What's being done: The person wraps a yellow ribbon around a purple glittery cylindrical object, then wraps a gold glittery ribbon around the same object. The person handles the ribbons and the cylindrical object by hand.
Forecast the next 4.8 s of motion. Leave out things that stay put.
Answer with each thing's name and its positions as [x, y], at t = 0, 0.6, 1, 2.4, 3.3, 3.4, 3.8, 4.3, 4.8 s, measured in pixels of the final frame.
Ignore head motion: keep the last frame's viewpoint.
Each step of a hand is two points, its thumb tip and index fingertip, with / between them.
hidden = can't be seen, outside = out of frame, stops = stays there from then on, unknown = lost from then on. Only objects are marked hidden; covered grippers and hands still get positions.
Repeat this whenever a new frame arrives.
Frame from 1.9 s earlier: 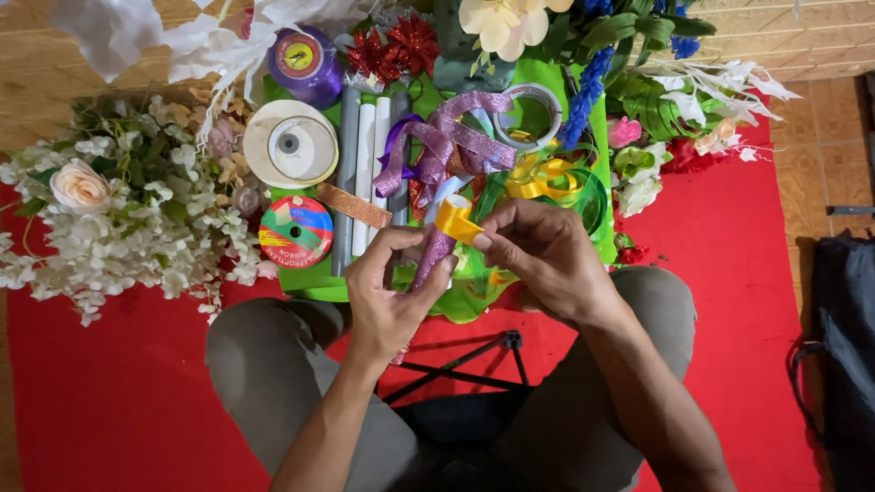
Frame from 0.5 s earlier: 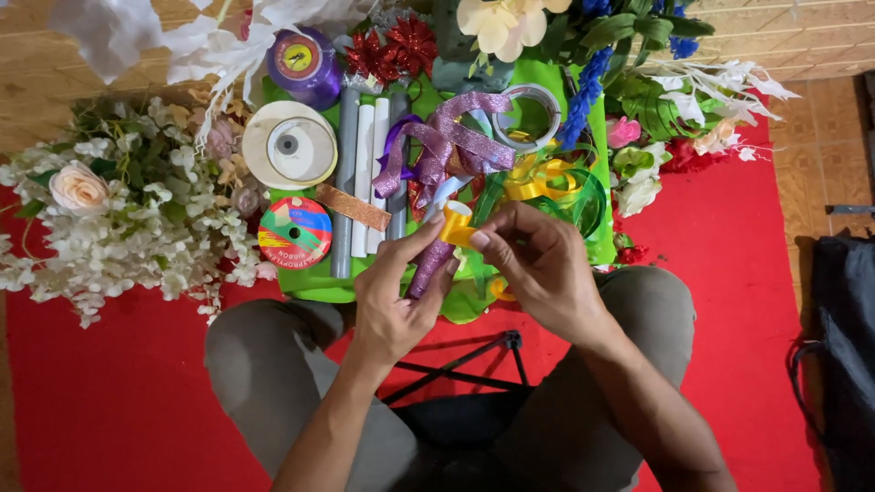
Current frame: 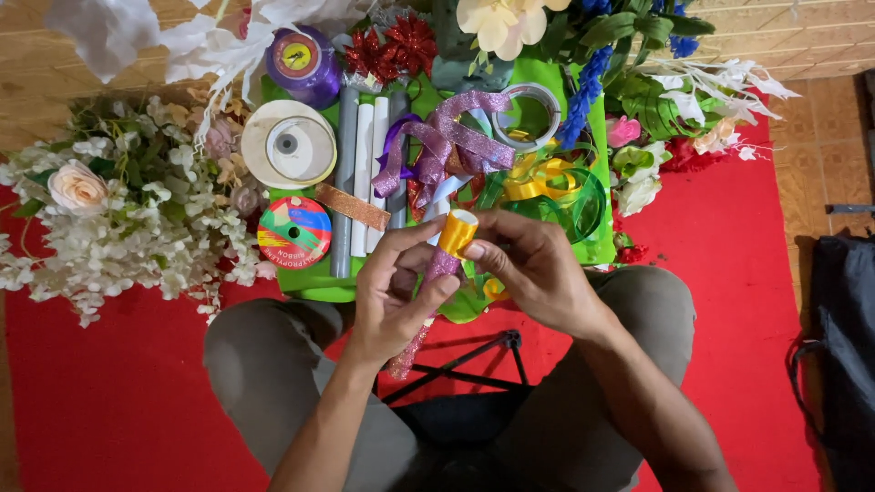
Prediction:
purple and copper glittery tube: [433, 290] [436, 263] [431, 269] [431, 264] [429, 287] [429, 287] [433, 294] [439, 263] [426, 263]
yellow satin ribbon: [457, 236] [460, 221] [460, 224] [453, 223] [451, 234] [451, 233] [454, 239] [467, 216] [455, 222]
left hand: [448, 289]/[436, 226] [461, 265]/[436, 242] [454, 269]/[436, 249] [455, 257]/[439, 236] [453, 272]/[444, 245] [453, 272]/[444, 245] [451, 289]/[445, 254] [470, 264]/[436, 230] [446, 259]/[427, 243]
right hand: [462, 244]/[449, 238] [465, 234]/[465, 229] [476, 236]/[476, 247] [461, 233]/[460, 226] [467, 247]/[468, 255] [466, 249]/[468, 255] [466, 253]/[452, 213] [462, 223]/[457, 236] [475, 243]/[474, 239]

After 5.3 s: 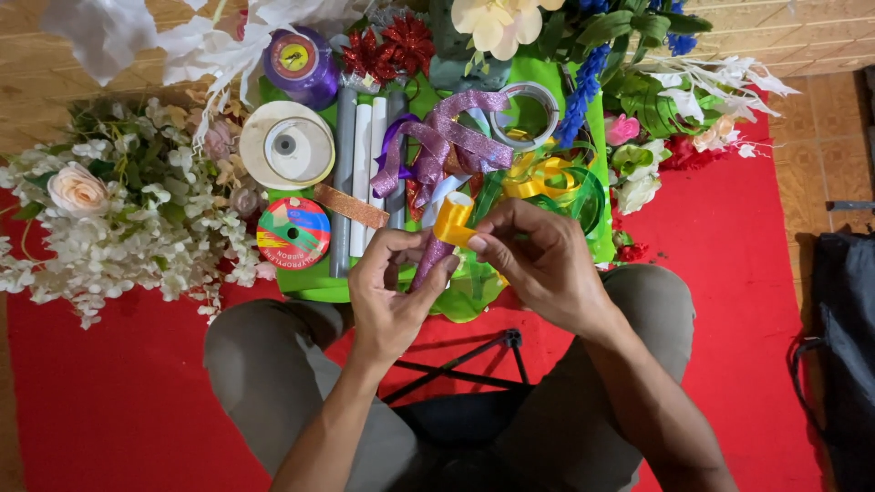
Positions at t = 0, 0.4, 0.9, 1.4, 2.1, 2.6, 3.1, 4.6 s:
purple and copper glittery tube: [428, 265] [436, 285] [442, 262] [430, 262] [439, 283] [439, 256] stops
left hand: [451, 263]/[431, 248] [452, 278]/[437, 251] [459, 267]/[438, 238] [449, 251]/[429, 238] [453, 288]/[442, 253] [469, 256]/[434, 234] [454, 258]/[432, 250] [466, 255]/[440, 227]
right hand: [473, 239]/[473, 242] [466, 243]/[465, 230] [466, 229]/[455, 224] [469, 230]/[469, 228] [468, 247]/[455, 248] [462, 230]/[452, 219] [462, 237]/[458, 234] [455, 234]/[451, 233]

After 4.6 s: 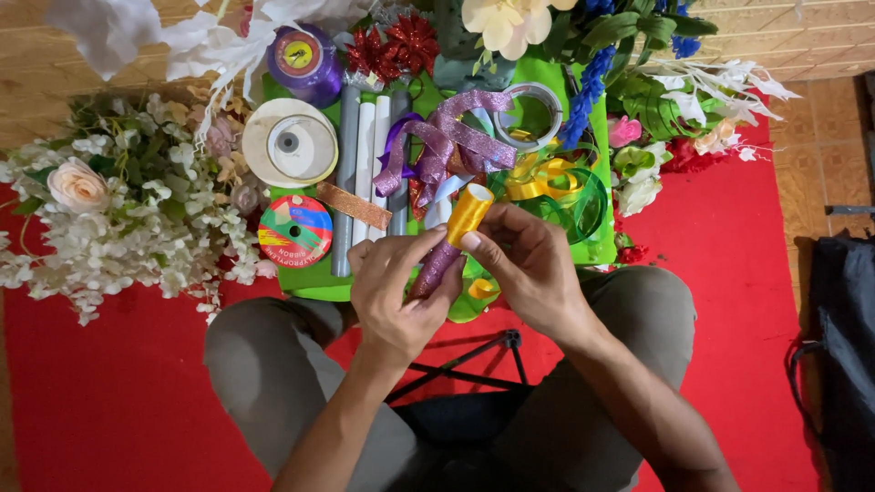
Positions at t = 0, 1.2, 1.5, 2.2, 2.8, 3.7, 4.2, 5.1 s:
purple and copper glittery tube: [439, 260] [431, 268] [434, 276] [444, 260] [464, 230] [482, 212] [481, 216] [498, 259]
yellow satin ribbon: [468, 215] [453, 222] [457, 227] [469, 212] [498, 186] [523, 167] [518, 169] [557, 225]
left hand: [470, 255]/[445, 227] [449, 264]/[426, 234] [455, 280]/[433, 243] [458, 267]/[448, 216] [474, 260]/[436, 214] [467, 260]/[448, 231] [450, 265]/[455, 245] [449, 286]/[473, 290]
right hand: [459, 235]/[456, 234] [462, 238]/[456, 227] [453, 244]/[445, 242] [461, 229]/[457, 238] [492, 202]/[481, 212] [521, 189]/[509, 195] [519, 197]/[510, 191] [502, 247]/[494, 231]

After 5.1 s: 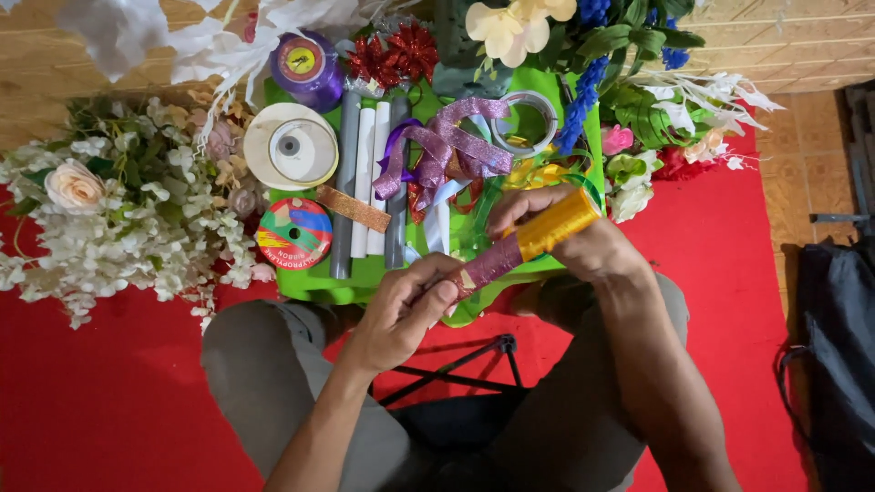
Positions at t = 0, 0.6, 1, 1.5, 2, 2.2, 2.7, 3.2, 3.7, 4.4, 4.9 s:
purple and copper glittery tube: [498, 258] [529, 330] [534, 335] [528, 308] [500, 276] [503, 274] [519, 294] [454, 244] [432, 219] [459, 265] [521, 335]
yellow satin ribbon: [555, 225] [564, 319] [568, 328] [560, 295] [446, 222] [433, 207] [550, 275] [498, 212] [467, 198] [513, 233] [561, 323]
left hand: [450, 284]/[473, 289] [485, 328]/[502, 332] [495, 335]/[497, 343] [493, 317]/[495, 323] [478, 288]/[474, 287] [484, 293]/[478, 286] [476, 316]/[478, 307] [412, 284]/[435, 269] [391, 265]/[419, 253] [411, 295]/[435, 275] [472, 347]/[484, 343]
right hand: [502, 246]/[493, 231] [504, 258]/[494, 260] [501, 260]/[480, 266] [480, 244]/[469, 255] [452, 226]/[443, 219] [455, 221]/[440, 206] [483, 197]/[471, 198] [508, 269]/[506, 267] [542, 298]/[539, 299] [547, 262]/[547, 264] [496, 227]/[480, 229]

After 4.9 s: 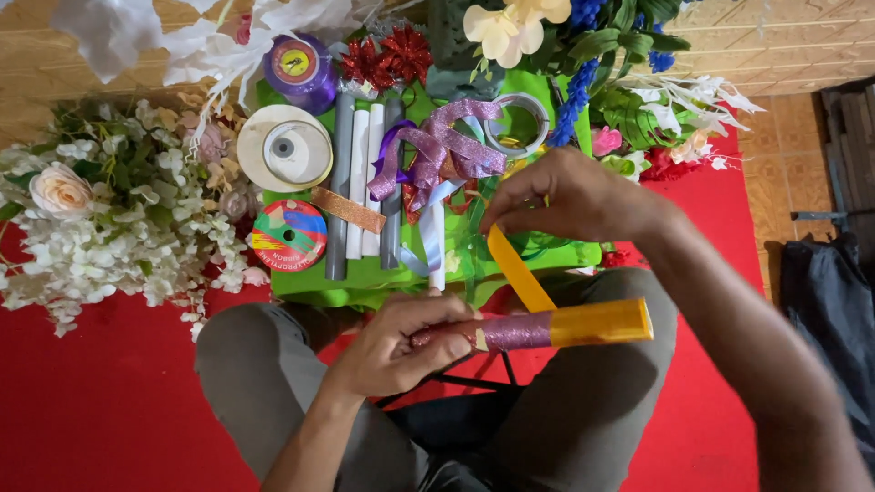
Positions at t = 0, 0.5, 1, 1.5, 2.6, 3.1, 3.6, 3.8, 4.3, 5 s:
purple and copper glittery tube: [520, 331] [530, 314] [476, 297] [485, 230] [468, 215] [470, 213] [476, 220] [477, 220] [484, 235] [485, 238]
yellow satin ribbon: [558, 318] [568, 302] [431, 238] [506, 205] [460, 246] [459, 246] [460, 251] [458, 251] [462, 261] [461, 262]
left hand: [471, 343]/[483, 340] [492, 327]/[493, 316] [485, 304]/[477, 289] [447, 284]/[441, 264] [440, 268]/[436, 268] [440, 269]/[432, 256] [443, 277]/[447, 267] [442, 278]/[449, 271] [454, 283]/[453, 280] [450, 282]/[439, 277]
right hand: [492, 226]/[476, 229] [475, 229]/[450, 239] [433, 241]/[433, 246] [450, 302]/[426, 280] [479, 333]/[471, 327] [475, 340]/[467, 334] [474, 343]/[462, 333] [473, 337]/[459, 328] [477, 364]/[457, 329] [461, 326]/[462, 297]

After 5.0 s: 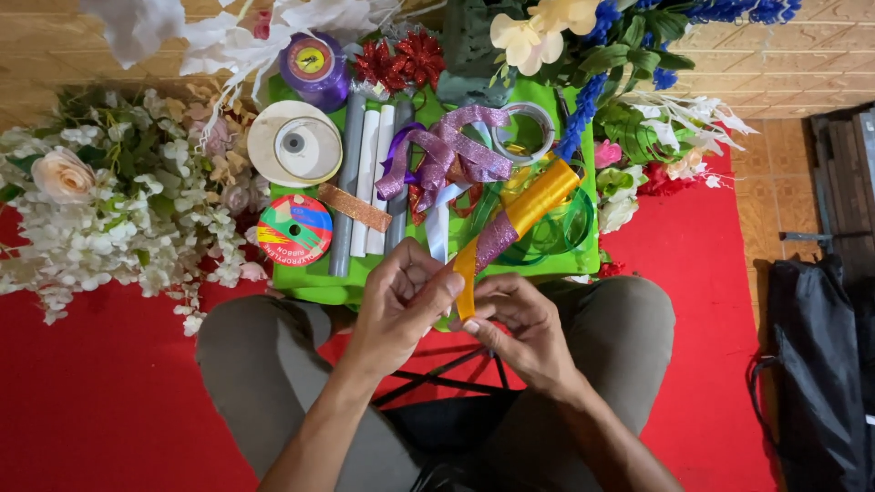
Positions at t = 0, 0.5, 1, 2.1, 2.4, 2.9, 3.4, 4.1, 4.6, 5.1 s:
purple and copper glittery tube: [494, 239] [499, 250] [503, 249] [541, 318] [537, 301] [511, 260] [507, 280] [505, 291] [517, 278] [526, 269]
yellow satin ribbon: [468, 262] [473, 271] [474, 271] [508, 325] [504, 314] [492, 272] [500, 286] [499, 295] [516, 278] [523, 271]
left hand: [458, 281]/[447, 276] [461, 289]/[450, 284] [467, 289]/[450, 285] [475, 321]/[494, 327] [475, 314]/[477, 327] [456, 290]/[464, 284] [449, 293]/[459, 301] [456, 295]/[451, 300] [462, 298]/[462, 294] [467, 319]/[466, 317]
right hand: [464, 326]/[467, 297] [467, 343]/[478, 328] [460, 343]/[468, 334] [466, 305]/[469, 298] [472, 299]/[469, 288] [604, 212]/[556, 198] [556, 205]/[543, 234] [541, 215]/[533, 247] [561, 200]/[551, 230] [574, 189]/[560, 226]

